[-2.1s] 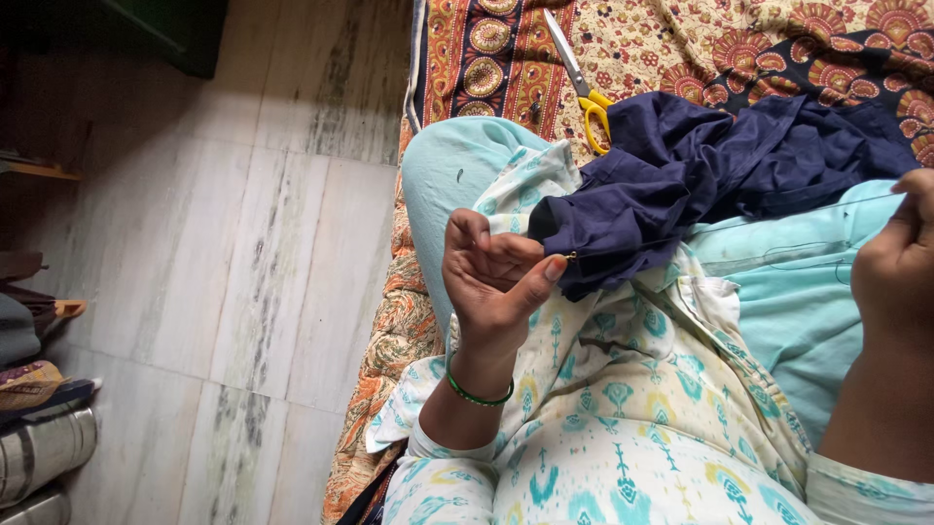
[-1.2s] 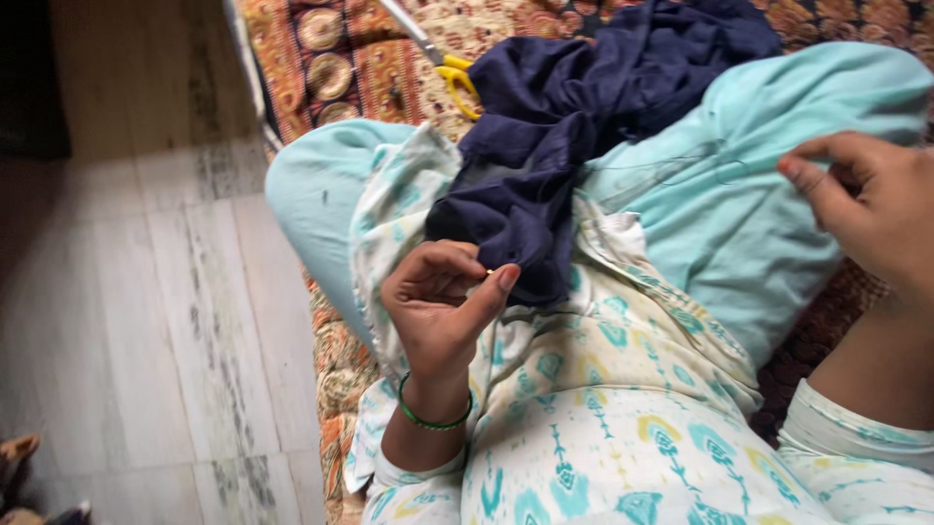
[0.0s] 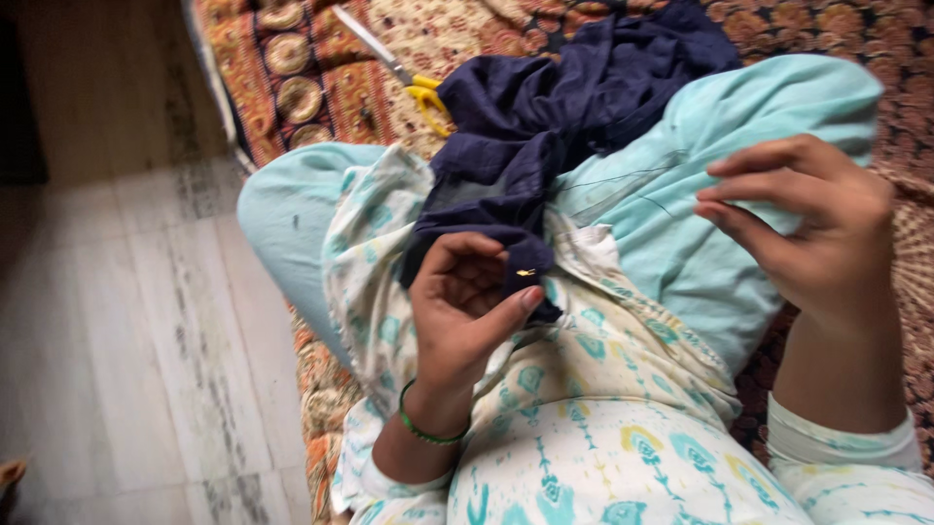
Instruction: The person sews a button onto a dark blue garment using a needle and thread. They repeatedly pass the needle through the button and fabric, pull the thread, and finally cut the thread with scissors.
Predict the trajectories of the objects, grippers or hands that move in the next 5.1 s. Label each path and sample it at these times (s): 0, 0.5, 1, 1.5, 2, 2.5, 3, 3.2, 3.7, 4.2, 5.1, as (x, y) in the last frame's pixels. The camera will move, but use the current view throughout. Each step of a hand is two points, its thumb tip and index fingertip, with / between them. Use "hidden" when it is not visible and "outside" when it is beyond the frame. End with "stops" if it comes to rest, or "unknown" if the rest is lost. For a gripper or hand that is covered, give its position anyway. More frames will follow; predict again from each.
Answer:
dark blue garment: (540, 131) (532, 144) (520, 142) (517, 150) (501, 158) (493, 161) (487, 163) (492, 166) (492, 165) (496, 164) (500, 162)
sewing needle with dark thread: (698, 195) (564, 280) (563, 291) (576, 288) (559, 296) (556, 293) (573, 283) (563, 287) (565, 294) (571, 301) (584, 333)
left hand: (530, 296)/(495, 251) (517, 305)/(485, 263) (516, 308)/(472, 244) (523, 322)/(476, 245) (499, 316)/(455, 253) (512, 331)/(444, 254) (489, 331)/(442, 245) (492, 331)/(444, 248) (497, 335)/(450, 246) (494, 337)/(460, 239) (513, 360)/(515, 280)
right hand: (702, 208)/(714, 193) (583, 299)/(562, 280) (581, 318)/(556, 294) (554, 312)/(555, 287) (531, 310)/(532, 297) (525, 316)/(525, 298) (558, 327)/(544, 308) (563, 316)/(531, 294) (579, 336)/(530, 304) (575, 340)/(537, 313) (573, 368)/(558, 323)

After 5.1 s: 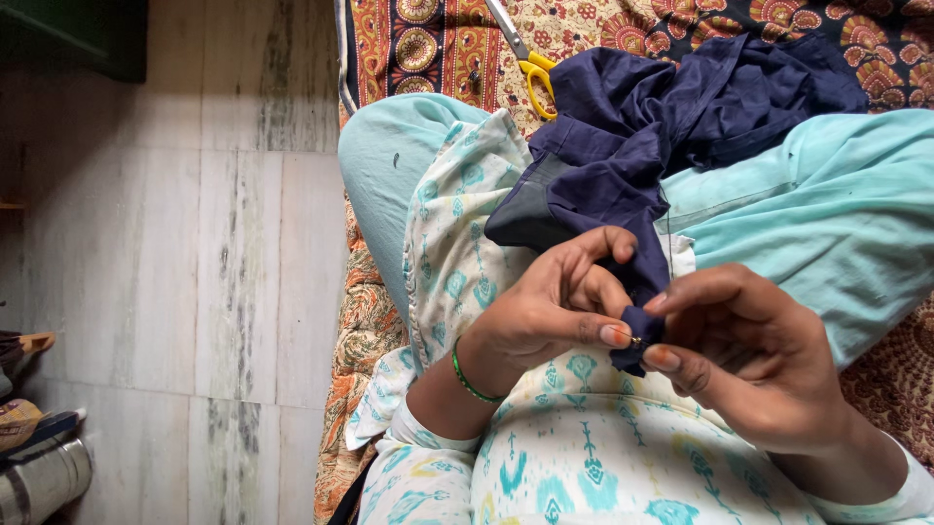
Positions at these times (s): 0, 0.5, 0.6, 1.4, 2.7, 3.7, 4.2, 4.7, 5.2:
sewing needle with dark thread: (645, 341) (626, 301) (626, 297) (636, 307) (613, 250) (776, 197) hidden hidden hidden
left hand: (612, 333)/(623, 260) (587, 296)/(575, 221) (586, 291)/(573, 219) (588, 295)/(580, 223) (609, 248)/(555, 242) (564, 258)/(507, 198) (546, 251)/(491, 193) (525, 239)/(468, 191) (544, 248)/(487, 198)
right hand: (664, 359)/(659, 311) (671, 317)/(653, 304) (662, 319)/(652, 301) (678, 320)/(668, 319) (627, 325)/(624, 307) (816, 171)/(833, 169) (712, 236)/(712, 200) (830, 174)/(830, 163) (613, 260)/(601, 245)

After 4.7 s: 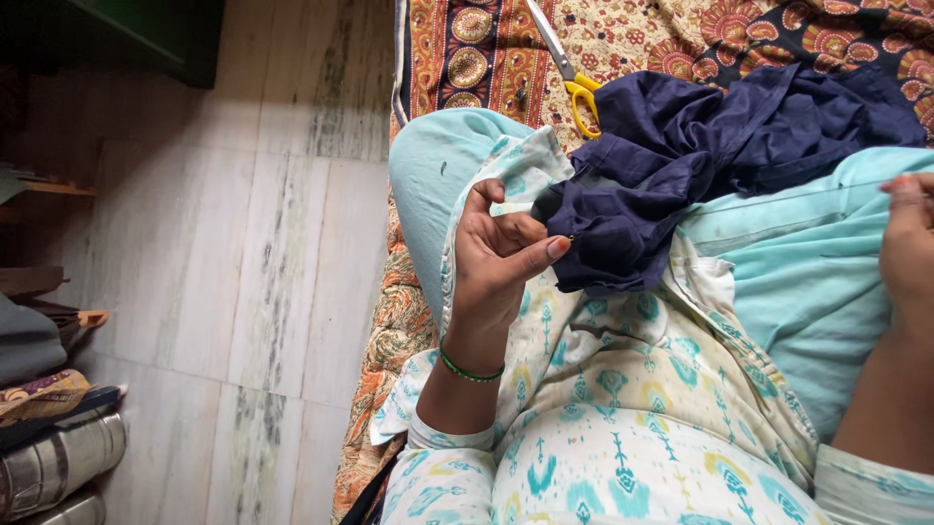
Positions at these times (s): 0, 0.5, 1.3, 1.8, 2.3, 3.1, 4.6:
dark blue garment: (698, 153) (695, 152) (718, 142) (718, 137) (718, 134) (718, 144) (719, 144)
sewing needle with dark thread: hidden hidden (889, 218) (885, 197) (713, 310) (706, 339) (686, 301)
left hand: (558, 242)/(504, 195) (576, 252)/(522, 203) (653, 275)/(650, 259) (680, 304)/(682, 272) (680, 323)/(684, 290) (678, 342)/(687, 314) (663, 299)/(662, 281)
right hand: (867, 195)/(868, 184) (643, 268)/(632, 252) (871, 225)/(881, 224) (880, 227)/(886, 204) (745, 332)/(737, 294) (742, 361)/(728, 328) (694, 323)/(699, 304)

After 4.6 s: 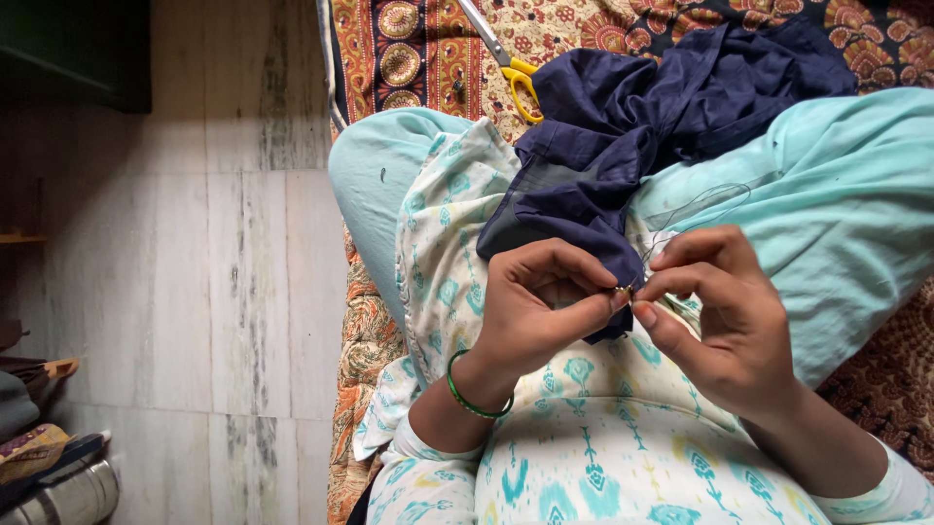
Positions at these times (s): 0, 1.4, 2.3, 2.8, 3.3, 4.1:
dark blue garment: (642, 134) (637, 137) (647, 140) (646, 137) (639, 142) (625, 143)
sewing needle with dark thread: (632, 296) (621, 284) (612, 276) (781, 190) hidden hidden
left hand: (609, 298)/(606, 279) (596, 283)/(565, 237) (599, 287)/(552, 235) (563, 268)/(507, 209) (523, 250)/(464, 201) (507, 249)/(447, 215)
right hand: (642, 318)/(644, 299) (637, 311)/(636, 297) (615, 287)/(605, 290) (783, 183)/(794, 182) (827, 187)/(847, 164) (811, 153)/(798, 150)

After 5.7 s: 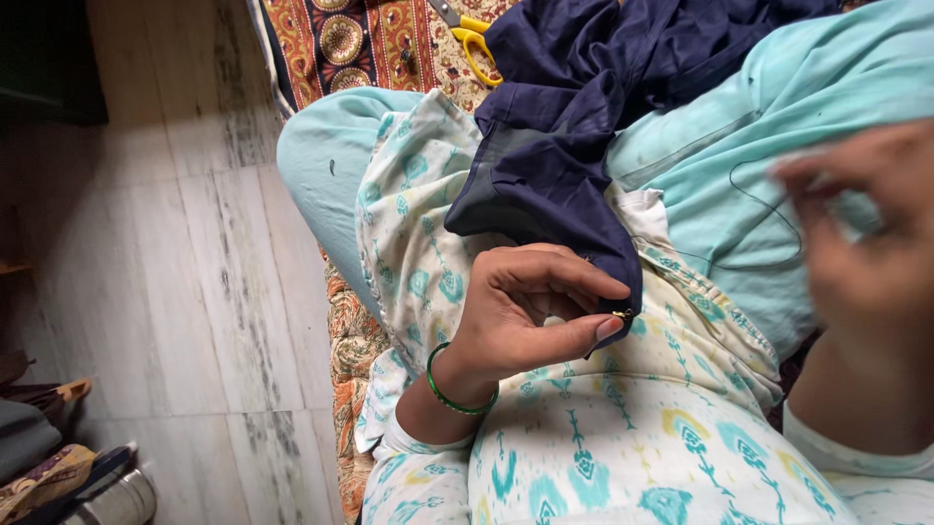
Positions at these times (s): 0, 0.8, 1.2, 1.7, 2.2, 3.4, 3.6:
sewing needle with dark thread: (773, 178) (628, 319) (625, 334) (629, 361) (601, 276) (578, 288) (562, 272)
left hand: (608, 329)/(610, 297) (598, 336)/(605, 299) (595, 343)/(607, 309) (598, 357)/(613, 332) (568, 292)/(571, 267) (561, 304)/(557, 283) (552, 285)/(545, 270)
right hand: (835, 214)/(846, 193) (675, 338)/(637, 309) (674, 349)/(641, 321) (649, 375)/(641, 362) (604, 304)/(614, 282) (597, 304)/(593, 285) (598, 321)/(597, 308)

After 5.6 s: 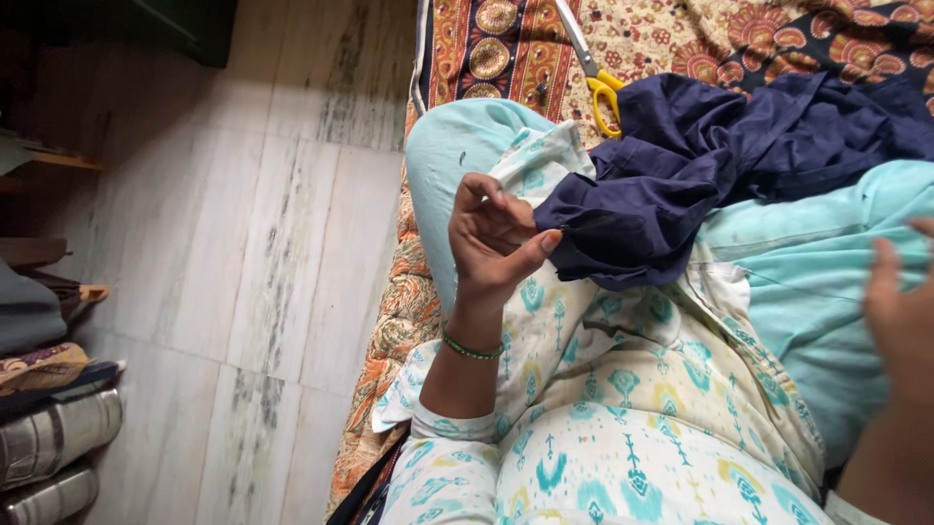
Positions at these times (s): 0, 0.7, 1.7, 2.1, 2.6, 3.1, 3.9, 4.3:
left hand: (552, 237)/(502, 201) (545, 228)/(496, 197) (542, 252)/(503, 202) (590, 292)/(589, 269) (618, 320)/(620, 281) (625, 322)/(630, 283) (634, 333)/(644, 294) (636, 339)/(644, 297)
right hand: (855, 243)/(881, 212) (778, 369)/(738, 352) (875, 250)/(878, 259) (749, 310)/(755, 270) (648, 326)/(646, 308) (653, 325)/(657, 313) (680, 300)/(689, 302) (692, 358)/(685, 352)

